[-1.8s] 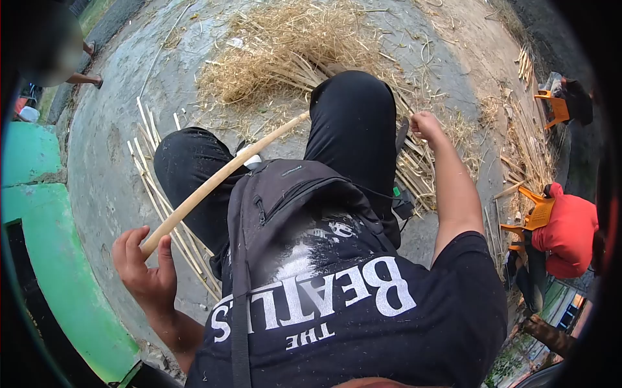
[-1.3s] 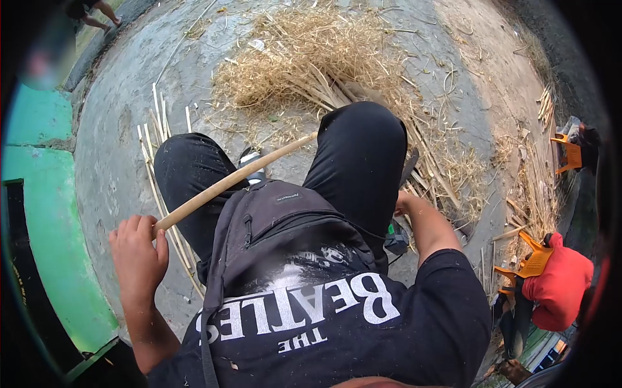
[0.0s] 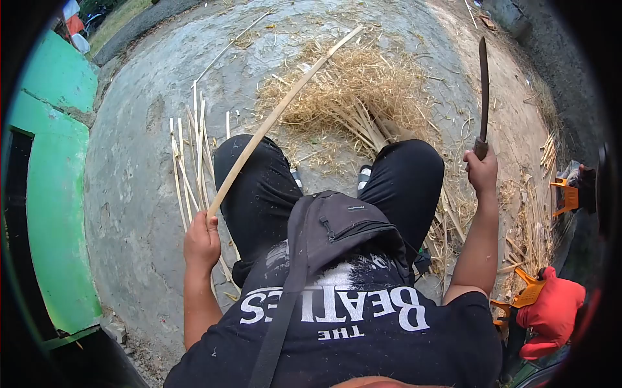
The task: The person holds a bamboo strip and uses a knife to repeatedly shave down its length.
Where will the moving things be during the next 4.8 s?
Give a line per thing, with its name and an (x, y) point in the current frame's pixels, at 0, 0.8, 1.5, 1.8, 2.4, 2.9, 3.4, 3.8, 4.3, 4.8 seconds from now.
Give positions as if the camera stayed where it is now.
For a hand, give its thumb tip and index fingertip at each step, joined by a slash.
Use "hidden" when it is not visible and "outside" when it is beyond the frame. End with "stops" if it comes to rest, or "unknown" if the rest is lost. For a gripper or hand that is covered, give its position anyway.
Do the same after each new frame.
long bamboo strip: (269, 122) (282, 124) (283, 127) (278, 116) (267, 132) (271, 127) (279, 139) (279, 133) (277, 137) (281, 131)
long knife with wooden handle: (484, 97) (284, 103) (282, 109) (292, 75) (286, 93) (289, 77) (288, 98) (277, 101) (283, 96) (280, 89)
left hand: (214, 215)/(208, 218) (228, 212)/(221, 225) (222, 212)/(214, 226) (223, 211)/(216, 224) (219, 236)/(220, 254) (221, 226)/(217, 242) (216, 225)/(208, 241) (222, 234)/(215, 249) (225, 231)/(218, 247) (226, 226)/(219, 242)
right hand: (467, 151)/(469, 147) (337, 105)/(335, 101) (333, 117)/(332, 111) (335, 101)/(335, 97) (332, 107)/(333, 104) (337, 103)/(333, 100) (337, 110)/(335, 104) (329, 110)/(330, 106) (332, 106)/(333, 102) (330, 103)/(330, 100)

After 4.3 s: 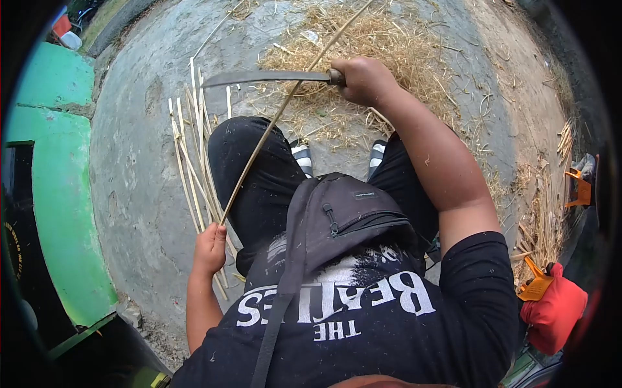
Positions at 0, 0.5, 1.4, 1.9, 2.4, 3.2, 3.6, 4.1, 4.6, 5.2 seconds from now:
long bamboo strip: (280, 113) (283, 106) (281, 106) (282, 99) (281, 99) (273, 93) (287, 103) (277, 96) (277, 102) (274, 137)
long knife with wooden handle: (273, 76) (269, 68) (270, 83) (306, 22) (321, 12) (279, 48) (269, 96) (262, 91) (257, 77) (261, 87)
left hand: (224, 225)/(219, 240) (225, 220)/(219, 235) (225, 221)/(219, 234) (228, 219)/(222, 230) (222, 221)/(218, 234) (223, 221)/(218, 226) (222, 224)/(219, 233) (221, 220)/(216, 226) (220, 220)/(215, 220) unknown
right hand: (339, 80)/(340, 76) (335, 77)/(336, 74) (341, 78)/(339, 75) (359, 52)/(361, 49) (366, 48)/(368, 45) (343, 68)/(343, 62) (340, 87)/(337, 81) (328, 93)/(312, 66) (325, 98)/(293, 72) (327, 108)/(300, 86)

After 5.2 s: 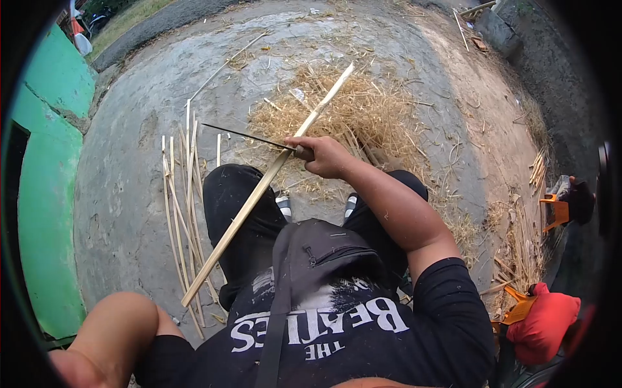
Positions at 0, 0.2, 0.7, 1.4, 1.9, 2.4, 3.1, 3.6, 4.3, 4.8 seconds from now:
long bamboo strip: (264, 183) (264, 186) (264, 186) (263, 187) (263, 189) (265, 186) (262, 190) (260, 194) (277, 161) (283, 153)
long knife with wooden handle: (258, 139) (259, 139) (258, 141) (258, 142) (259, 144) (258, 144) (258, 145) (258, 144) (249, 149) (277, 118)
right hand: (310, 162)/(290, 141) (309, 163)/(288, 142) (310, 165)/(289, 144) (311, 166)/(288, 145) (310, 169)/(289, 150) (310, 166)/(288, 146) (312, 167)/(288, 147) (310, 167)/(288, 148) (305, 160)/(284, 138) (327, 132)/(334, 130)

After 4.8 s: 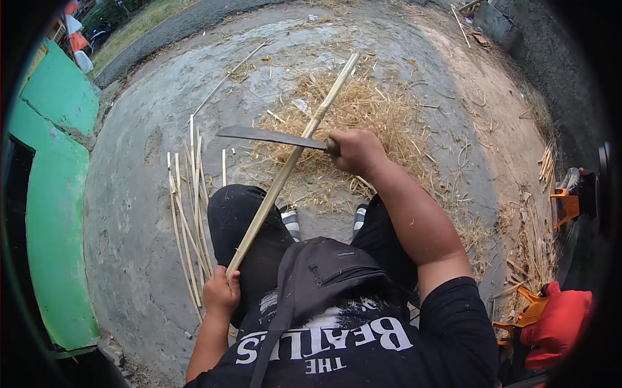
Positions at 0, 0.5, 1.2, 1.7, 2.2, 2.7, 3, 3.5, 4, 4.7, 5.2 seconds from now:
long bamboo strip: (286, 172) (284, 174) (288, 171) (290, 171) (288, 172) (279, 169) (273, 168) (274, 180) (275, 180) (280, 179) (285, 177)
long knife with wooden handle: (277, 137) (288, 120) (272, 154) (265, 164) (267, 169) (290, 111) (272, 158) (262, 190) (264, 160) (276, 138) (267, 165)
right hand: (329, 149)/(336, 146) (338, 138)/(343, 135) (330, 145)/(335, 142) (324, 162)/(329, 155) (324, 157)/(326, 152) (337, 135)/(342, 133) (328, 153)/(333, 150) (321, 174)/(319, 168) (320, 159)/(324, 155) (330, 152)/(334, 148) (325, 158)/(328, 155)

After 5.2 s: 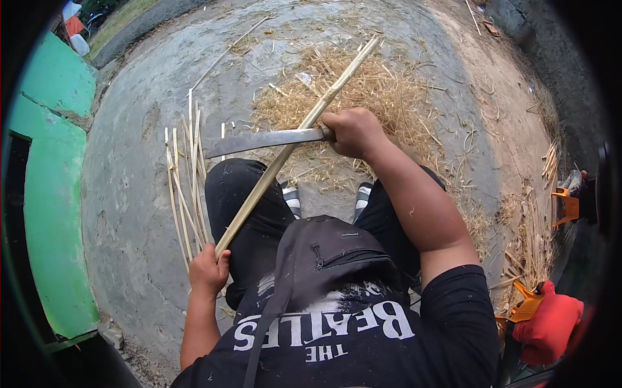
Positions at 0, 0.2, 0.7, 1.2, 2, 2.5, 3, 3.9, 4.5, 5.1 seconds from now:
long bamboo strip: (287, 151) (280, 157) (284, 156) (284, 151) (276, 146) (276, 151) (275, 158) (265, 148) (275, 153) (275, 153)
long knife with wooden handle: (268, 139) (305, 91) (314, 80) (312, 72) (288, 121) (284, 119) (286, 109) (281, 96) (266, 140) (274, 127)
left hand: (230, 249)/(215, 256) (228, 248)/(213, 256) (227, 249)/(211, 255) (227, 249)/(212, 257) (222, 253)/(218, 259) (216, 255)/(213, 261) (210, 258)/(206, 263) (214, 253)/(210, 259) (211, 255)/(204, 260) (215, 260)/(210, 267)
right hand: (330, 133)/(334, 130) (355, 115)/(354, 111) (359, 113)/(359, 109) (355, 110)/(357, 106) (350, 122)/(351, 118) (353, 125)/(348, 118) (346, 127)/(343, 121) (337, 118)/(339, 115) (331, 136)/(331, 132) (339, 131)/(338, 124)

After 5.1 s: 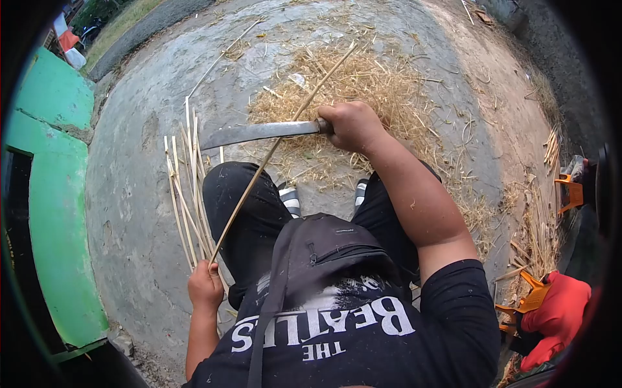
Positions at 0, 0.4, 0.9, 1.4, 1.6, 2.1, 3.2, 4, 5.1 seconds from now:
long bamboo strip: (269, 155) (271, 164) (271, 159) (276, 158) (273, 153) (260, 142) (266, 155) (270, 147) (258, 133)
long knife with wooden handle: (264, 130) (271, 126) (284, 95) (313, 62) (301, 68) (251, 134) (293, 96) (289, 80) (248, 130)
left hand: (215, 262)/(211, 269) (213, 261)/(207, 268) (215, 260)/(208, 267) (214, 264)/(209, 270) (217, 263)/(214, 270) (220, 246)/(217, 259) (218, 243)/(212, 252) (221, 240)/(214, 249) (220, 239)/(217, 250)
right hand: (329, 129)/(327, 122) (333, 126)/(332, 120) (339, 109)/(343, 107) (361, 89)/(369, 87) (347, 101)/(355, 98) (311, 147)/(316, 139) (341, 123)/(341, 117) (334, 115)/(334, 111) (311, 144)/(310, 138)

